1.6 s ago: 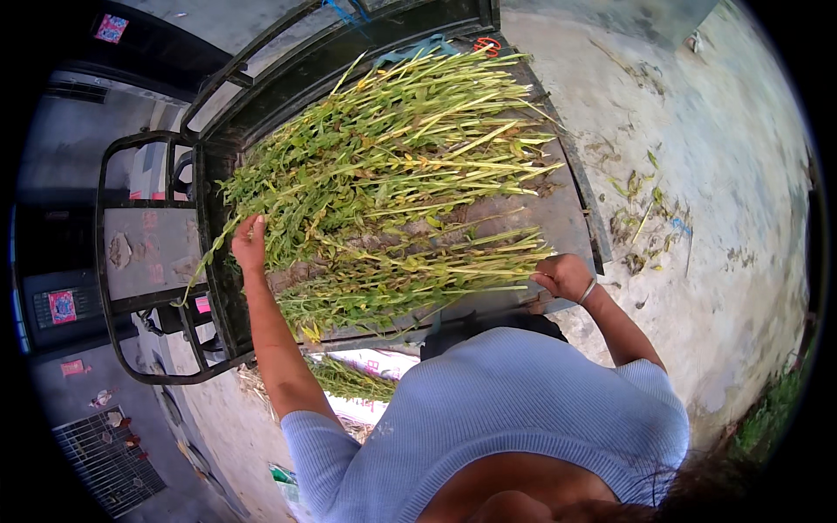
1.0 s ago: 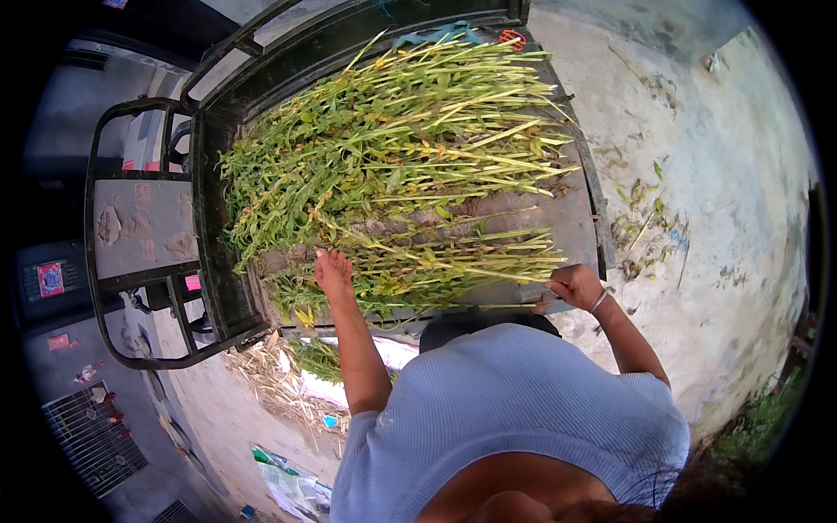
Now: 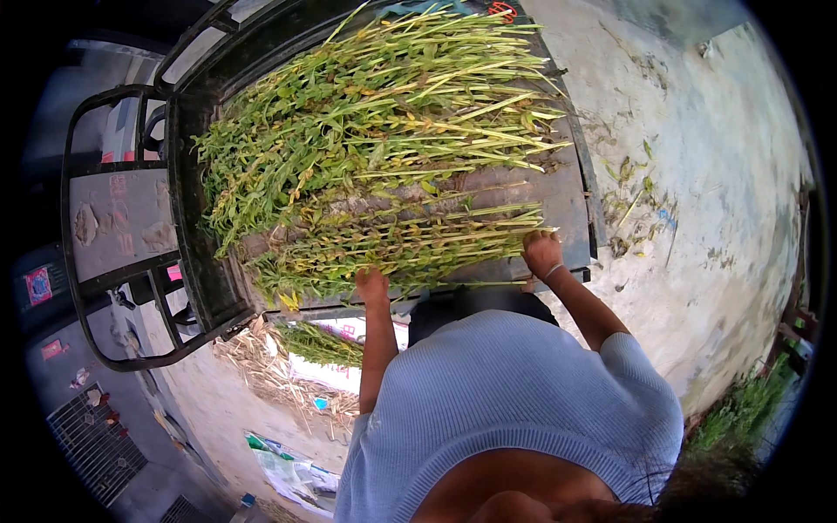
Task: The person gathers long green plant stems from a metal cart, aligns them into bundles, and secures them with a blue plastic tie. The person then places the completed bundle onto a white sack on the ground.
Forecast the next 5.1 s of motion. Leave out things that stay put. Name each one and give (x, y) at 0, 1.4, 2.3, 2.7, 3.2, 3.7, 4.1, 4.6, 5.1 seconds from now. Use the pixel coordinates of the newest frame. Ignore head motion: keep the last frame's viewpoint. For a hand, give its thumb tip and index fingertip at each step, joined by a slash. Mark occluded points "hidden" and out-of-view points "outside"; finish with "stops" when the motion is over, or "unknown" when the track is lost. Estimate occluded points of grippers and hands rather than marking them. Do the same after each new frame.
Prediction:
bunch of stems with yellow pods: hidden hidden hidden (370, 149) (360, 129) (380, 119) (408, 138) (422, 194) (447, 214)
left hand: (372, 269)/(365, 267) (365, 254)/(380, 249) (407, 285)/(405, 278) (396, 311)/(400, 308) (397, 290)/(403, 288) (417, 276)/(423, 274) (407, 270)/(413, 267) (433, 246)/(444, 243) (453, 228)/(454, 233)
right hand: (525, 254)/(532, 246) (516, 251)/(521, 248) (514, 220)/(519, 206) (455, 145)/(450, 113) (431, 125)/(433, 120) (503, 120)/(514, 112) (519, 152)/(537, 153) (516, 232)/(513, 210) (508, 253)/(509, 255)

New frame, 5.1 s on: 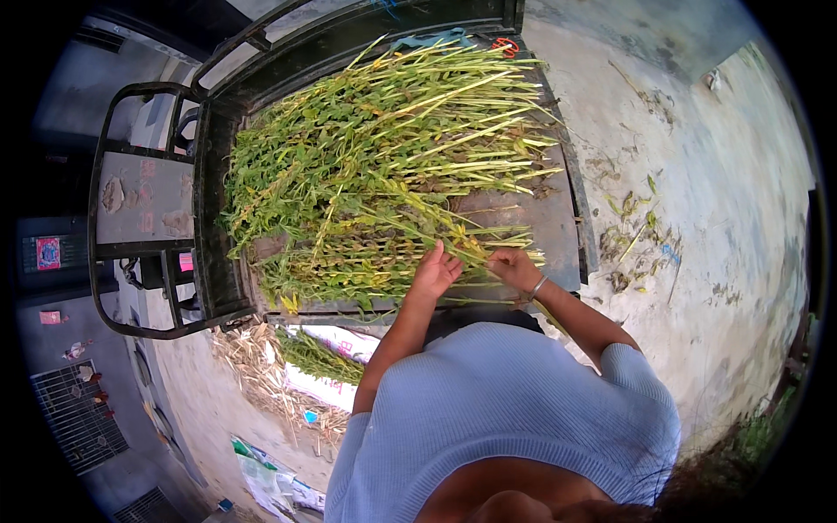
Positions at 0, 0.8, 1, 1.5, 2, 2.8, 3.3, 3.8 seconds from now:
bunch of stems with yellow pods: (438, 229) (446, 240) (443, 242) (426, 243) (439, 241) (450, 232) (465, 221) (520, 178)
left hand: (440, 240)/(443, 246) (428, 240)/(435, 241) (434, 243)/(439, 246) (430, 252)/(437, 258) (446, 253)/(449, 258) (482, 248)/(487, 253) (385, 180)/(412, 178) (289, 149)/(287, 162)
right hand: (490, 265)/(490, 267) (531, 289)/(530, 297) (531, 304)/(532, 312) (501, 247)/(502, 253) (529, 295)/(539, 293) (533, 302)/(537, 286) (617, 283)/(611, 264) (722, 260)/(723, 233)

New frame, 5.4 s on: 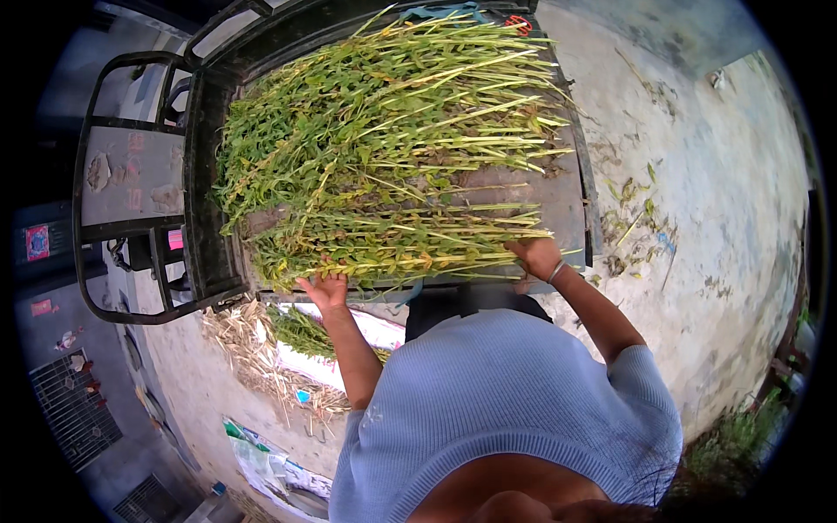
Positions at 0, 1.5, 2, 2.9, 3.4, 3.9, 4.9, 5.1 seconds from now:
bunch of stems with yellow pods: (412, 258) (365, 244) (365, 244) hidden hidden hidden hidden hidden
thin leafy sprig: hidden (379, 180) (374, 178) (388, 248) (371, 254) (390, 253) hidden hidden
bunch of long leafy green stems: hidden hidden hidden (378, 104) (378, 104) (378, 104) (340, 113) (324, 74)
left hand: (296, 276)/(321, 258) (411, 296)/(398, 287) (394, 251)/(393, 248) (374, 248)/(384, 245) (358, 253)/(369, 251) (397, 260)/(400, 259) (256, 138)/(262, 141) (235, 106)/(242, 108)
right hand: (521, 257)/(508, 245) (423, 195)/(427, 193) (416, 184)/(415, 179) (436, 197)/(439, 201) (578, 201)/(593, 185) (469, 144)/(464, 117) (444, 106)/(426, 71) (426, 70)/(408, 30)

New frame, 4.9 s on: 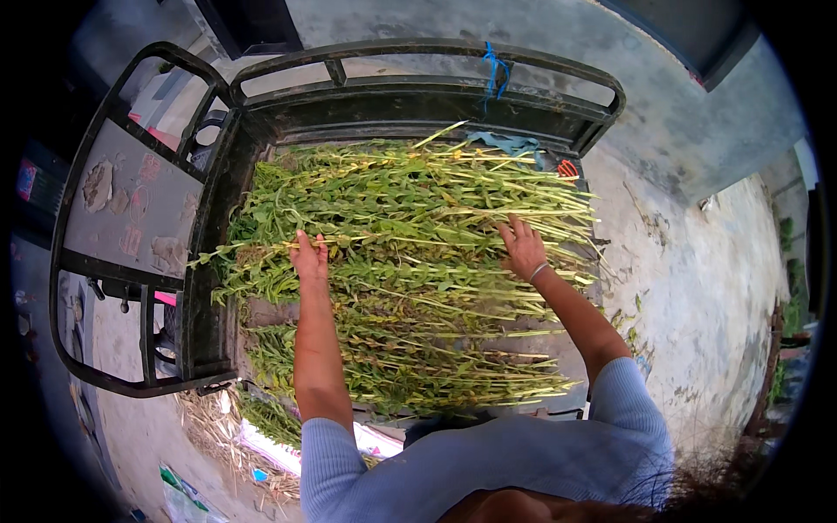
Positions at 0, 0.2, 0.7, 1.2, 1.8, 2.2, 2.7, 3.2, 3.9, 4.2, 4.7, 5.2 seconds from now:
bunch of long leafy green stems: (399, 235) (391, 185) (404, 205) (404, 213) (405, 144) (440, 138) (423, 264) (465, 239) (504, 307) (509, 319) (513, 349) (524, 345)
left hand: (299, 231)/(303, 236) (283, 182)/(289, 187) (302, 245)/(308, 248) (391, 368)/(394, 369) (394, 362)/(397, 361) (386, 368)/(389, 368) (409, 383)/(411, 382) (452, 383)/(455, 380) (504, 348)/(509, 344) (519, 353)/(523, 359) (529, 373)/(531, 372) (550, 384)/(553, 374)
right hand: (506, 260)/(502, 223) (498, 218)/(496, 171) (478, 234)/(483, 195) (503, 223)/(502, 214) (529, 124)/(527, 120) (596, 128)/(592, 104) (532, 276)/(536, 261) (550, 294)/(558, 284) (539, 368)/(535, 362) (538, 385)/(531, 376) (561, 372)/(563, 372) (577, 356)/(575, 352)

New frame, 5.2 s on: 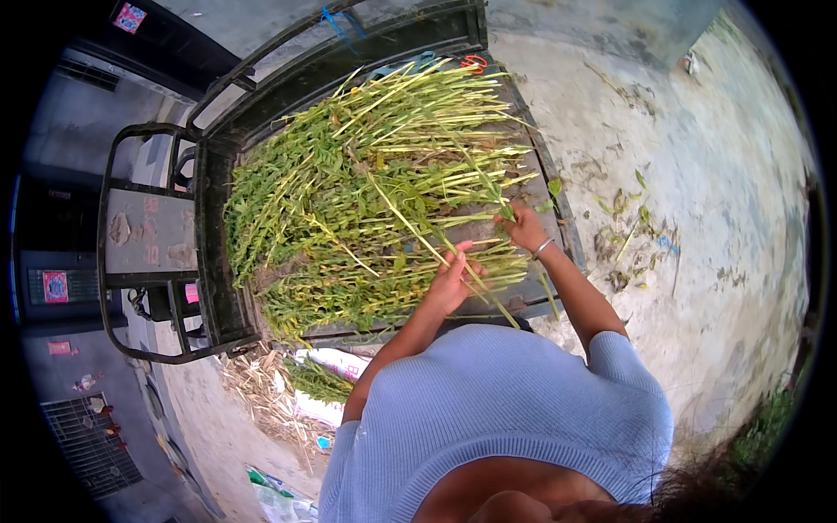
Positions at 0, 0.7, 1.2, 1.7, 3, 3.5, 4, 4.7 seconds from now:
bunch of long leafy green stems: (438, 225) (435, 220) (426, 215) (417, 191) (390, 207) (391, 192) (400, 200) (405, 201)
handful of green leaves: hidden hidden hidden hidden hidden hidden (356, 227) (291, 217)
left hand: (460, 253)/(470, 245) (472, 256)/(479, 261) (477, 258)/(481, 266) (452, 264)/(435, 254) (408, 253)/(402, 241) (299, 219)/(304, 218) (330, 201)/(357, 189) (287, 218)/(291, 214)
right hand: (503, 223)/(497, 219) (440, 225)/(450, 204) (452, 265)/(458, 265) (484, 242)/(494, 240) (498, 265)/(495, 279) (525, 275)/(525, 287) (525, 261)/(529, 249) (536, 279)/(544, 283)

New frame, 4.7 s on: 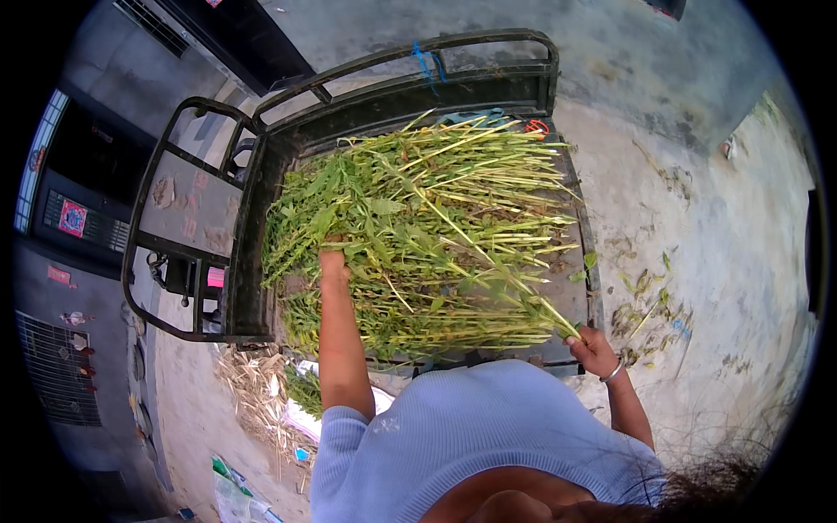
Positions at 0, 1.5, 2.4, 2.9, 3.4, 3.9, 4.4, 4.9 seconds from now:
bunch of long leafy green stems: (451, 248) (444, 262) (428, 256) (433, 299) (417, 330) (408, 332) stops
handful of green leaves: (343, 238) hidden (279, 268) (685, 207) (653, 284) stops
left hand: (339, 238)/(343, 235) (398, 255)/(350, 218) (272, 263)/(283, 261) (546, 320)/(548, 286) (362, 350)/(368, 351) (424, 384)/(420, 386) (437, 380)/(420, 375) (437, 379)/(435, 378)
right hand: (565, 340)/(571, 345) (563, 341)/(573, 347) (581, 337)/(592, 341) (523, 344)/(534, 341) (487, 334)/(492, 323) (494, 328)/(497, 315) (508, 331)/(505, 323) (450, 308)/(452, 296)

